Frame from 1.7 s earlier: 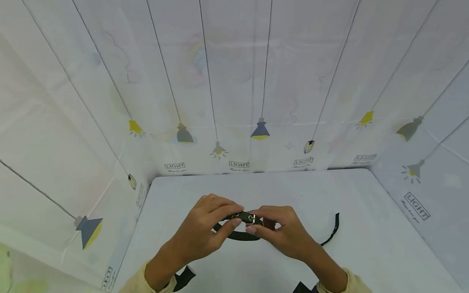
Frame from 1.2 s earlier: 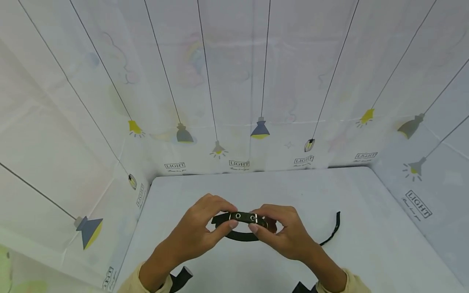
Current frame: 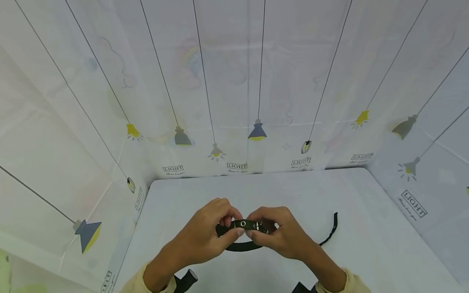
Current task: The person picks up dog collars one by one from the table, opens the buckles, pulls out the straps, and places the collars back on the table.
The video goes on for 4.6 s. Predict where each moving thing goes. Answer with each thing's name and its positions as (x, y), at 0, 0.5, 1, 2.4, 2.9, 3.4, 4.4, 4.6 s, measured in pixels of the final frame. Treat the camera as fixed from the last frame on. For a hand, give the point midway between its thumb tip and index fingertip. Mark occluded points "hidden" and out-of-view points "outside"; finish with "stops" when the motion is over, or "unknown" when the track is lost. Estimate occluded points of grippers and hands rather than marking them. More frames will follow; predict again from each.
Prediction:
dark green dog collar: (243, 234) (243, 232) (242, 232) (239, 228) (238, 229) (234, 229) (234, 220) (236, 221)
left hand: (247, 224) (245, 223) (248, 219) (249, 225) (248, 225) (244, 221) (241, 212) (242, 212)
right hand: (253, 227) (257, 221) (257, 219) (258, 225) (257, 223) (259, 217) stops

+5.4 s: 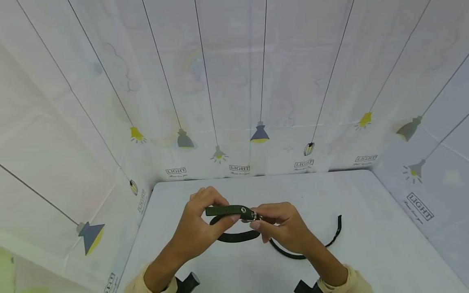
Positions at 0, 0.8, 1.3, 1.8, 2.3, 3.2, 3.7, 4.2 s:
left hand: (240, 213) (243, 219) (243, 223) (244, 225) (250, 226) (251, 225) (250, 224) (254, 225)
right hand: (254, 218) (252, 220) (253, 229) (253, 227) (253, 224) (252, 219) (252, 220) (257, 219)

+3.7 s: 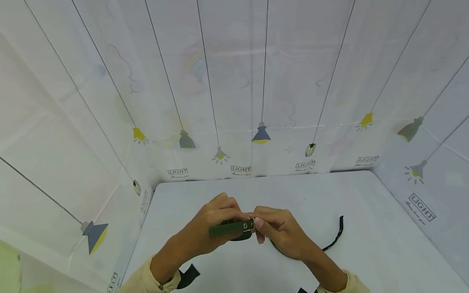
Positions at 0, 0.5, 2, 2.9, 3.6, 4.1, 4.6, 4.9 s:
dark green dog collar: (237, 229) (238, 230) (234, 255) (238, 223) (240, 217) (239, 221) (239, 227) (240, 222)
right hand: (254, 220) (259, 219) (260, 235) (256, 220) (258, 216) (253, 222) (250, 229) (250, 225)

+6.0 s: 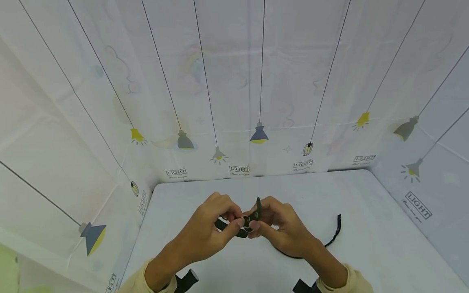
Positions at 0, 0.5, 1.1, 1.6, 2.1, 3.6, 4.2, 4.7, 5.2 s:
dark green dog collar: (242, 225) (231, 215) (229, 214) (236, 211) (232, 214) (217, 241) (214, 257) (213, 262) hidden
left hand: (248, 220) (244, 212) (240, 207) (232, 203) (230, 204) (184, 211) (185, 225) (178, 230) unknown
right hand: (257, 218) (253, 214) (252, 213) (263, 211) (254, 212) (259, 217) (252, 236) (252, 250) unknown

